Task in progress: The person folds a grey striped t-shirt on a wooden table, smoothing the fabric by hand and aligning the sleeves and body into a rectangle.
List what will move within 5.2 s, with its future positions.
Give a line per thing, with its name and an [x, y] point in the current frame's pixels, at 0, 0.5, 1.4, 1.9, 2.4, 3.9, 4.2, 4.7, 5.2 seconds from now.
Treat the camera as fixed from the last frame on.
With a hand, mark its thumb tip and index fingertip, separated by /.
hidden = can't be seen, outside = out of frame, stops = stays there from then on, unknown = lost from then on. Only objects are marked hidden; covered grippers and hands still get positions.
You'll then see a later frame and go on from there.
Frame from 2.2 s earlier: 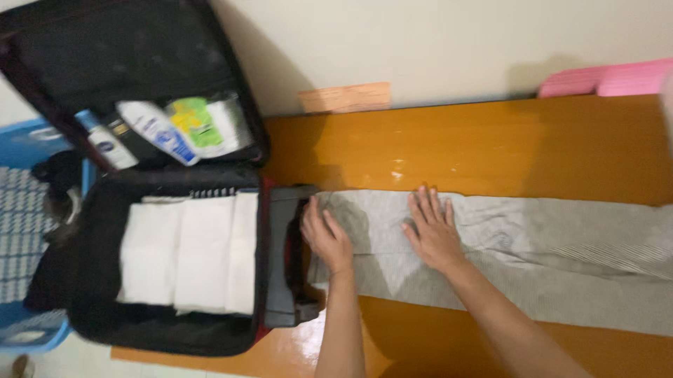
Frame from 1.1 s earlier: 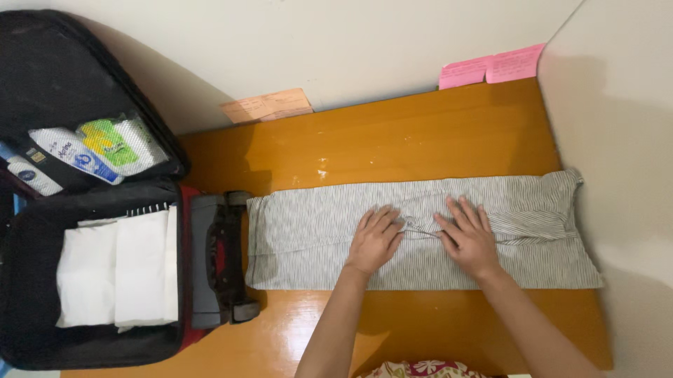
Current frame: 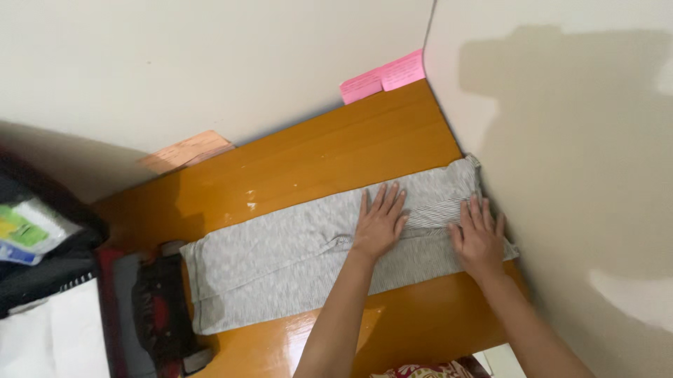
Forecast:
grey striped t-shirt: [347, 248] [347, 248] [347, 248] [347, 248] [343, 258] [331, 257] [329, 256] [334, 256] [365, 246]
left hand: [406, 218]/[402, 192] [437, 210]/[429, 181] [350, 278]/[335, 255] [257, 286]/[245, 274] [184, 258]/[183, 259] [208, 291]/[195, 296] [206, 294]/[200, 301] [216, 300]/[207, 301] [297, 305]/[278, 290]
right hand: [450, 226]/[466, 202] [463, 171]/[462, 163] [433, 246]/[426, 225] [404, 247]/[396, 236] [274, 300]/[254, 287] [205, 254]/[207, 244] [195, 253]/[195, 252] [210, 240]/[204, 241] [270, 220]/[278, 222]

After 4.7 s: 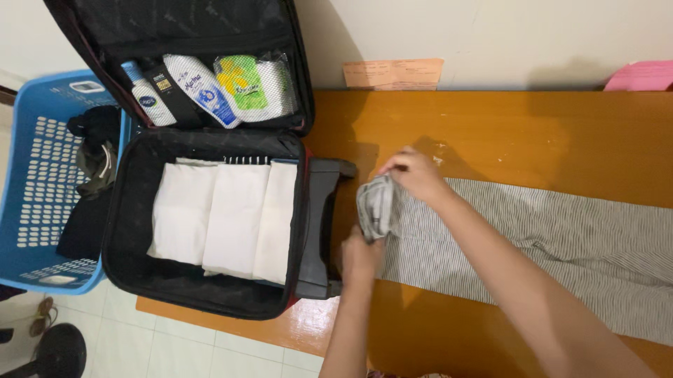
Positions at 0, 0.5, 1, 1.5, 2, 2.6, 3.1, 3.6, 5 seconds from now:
grey striped t-shirt: [536, 252] [558, 253] [568, 255] [574, 250] [579, 254] [578, 253] [582, 251] [586, 250] [588, 244]
left hand: [382, 238]/[366, 234] [468, 282]/[450, 257] [456, 276]/[448, 267] [482, 284]/[470, 284] [469, 271]/[462, 266] [482, 298]/[476, 282] [476, 286]/[476, 280] [476, 283]/[475, 278] [492, 178]/[504, 164]
right hand: [393, 174]/[385, 172] [474, 180]/[466, 185] [461, 199]/[464, 191] [476, 188]/[483, 185] [480, 179]/[486, 182] [481, 192]/[493, 193] [477, 198]/[487, 195] [505, 200]/[520, 192] [451, 292]/[456, 258]

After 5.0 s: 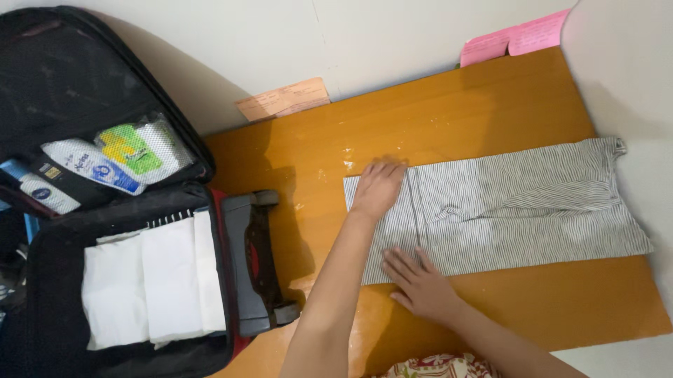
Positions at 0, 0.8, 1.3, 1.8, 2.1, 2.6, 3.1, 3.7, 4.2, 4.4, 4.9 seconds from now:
grey striped t-shirt: [494, 213] [494, 213] [494, 213] [494, 213] [494, 213] [494, 213] [493, 214] [493, 220] [479, 223] [470, 219] [438, 211]
left hand: [397, 179]/[403, 164] [422, 159]/[413, 159] [398, 194]/[402, 170] [393, 217]/[394, 194] [391, 212]/[387, 187] [371, 260]/[366, 240] [366, 225]/[354, 220] [394, 261]/[378, 237] [359, 255]/[341, 248] [349, 247]/[339, 249] [310, 186]/[305, 170]
right hand: [392, 293]/[387, 260] [393, 297]/[387, 264] [394, 292]/[387, 258] [389, 298]/[379, 265] [402, 301]/[397, 269] [490, 249]/[486, 224] [480, 277]/[479, 266] [384, 204]/[373, 189] [356, 185]/[347, 178] [349, 177]/[345, 170] [353, 123]/[361, 116]

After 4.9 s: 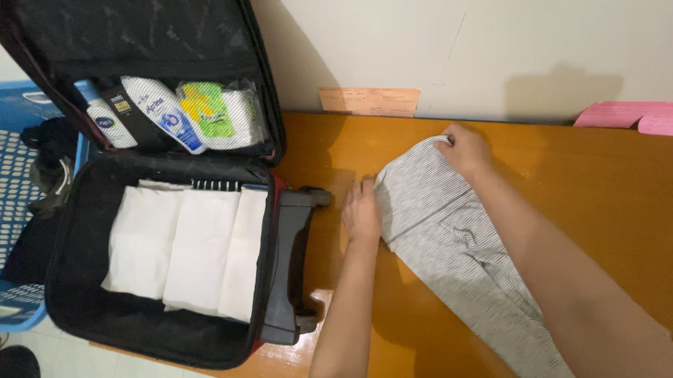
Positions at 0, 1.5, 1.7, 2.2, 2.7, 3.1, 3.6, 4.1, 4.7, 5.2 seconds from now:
grey striped t-shirt: [494, 268] [501, 263] [502, 266] [491, 273] [463, 290] [464, 293] [465, 286] [463, 267] [466, 258] [466, 258]
left hand: [368, 197]/[369, 179] [502, 352]/[518, 334] [500, 351]/[514, 338] [479, 366]/[488, 358] outside/[449, 371] [469, 326]/[465, 297] [423, 240]/[411, 217] [427, 207]/[422, 183] [462, 227]/[465, 198] [477, 313]/[475, 283]
right hand: [435, 145]/[445, 139] [534, 272]/[543, 252] [540, 278]/[545, 263] [569, 316]/[568, 297] [541, 366]/[538, 345] [496, 324]/[495, 294] [483, 235]/[473, 208] [480, 205]/[475, 184] [485, 233]/[494, 204] [494, 310]/[497, 276]

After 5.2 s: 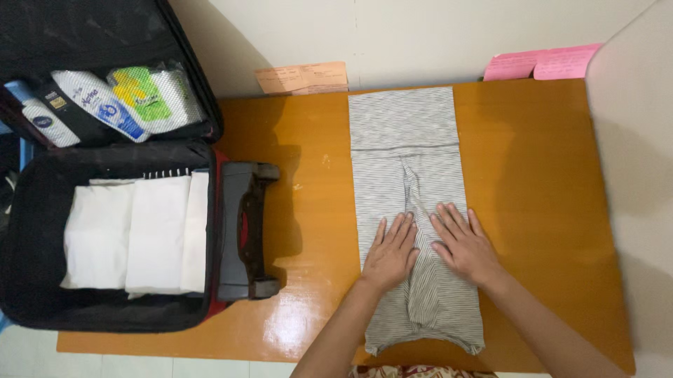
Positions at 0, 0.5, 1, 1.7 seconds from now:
left hand: [418, 250]/[414, 224] [424, 295]/[421, 268] [429, 307]/[429, 295] [434, 315]/[433, 305]
right hand: [433, 245]/[432, 215] [441, 298]/[436, 265] [454, 327]/[443, 299] [466, 341]/[472, 337]

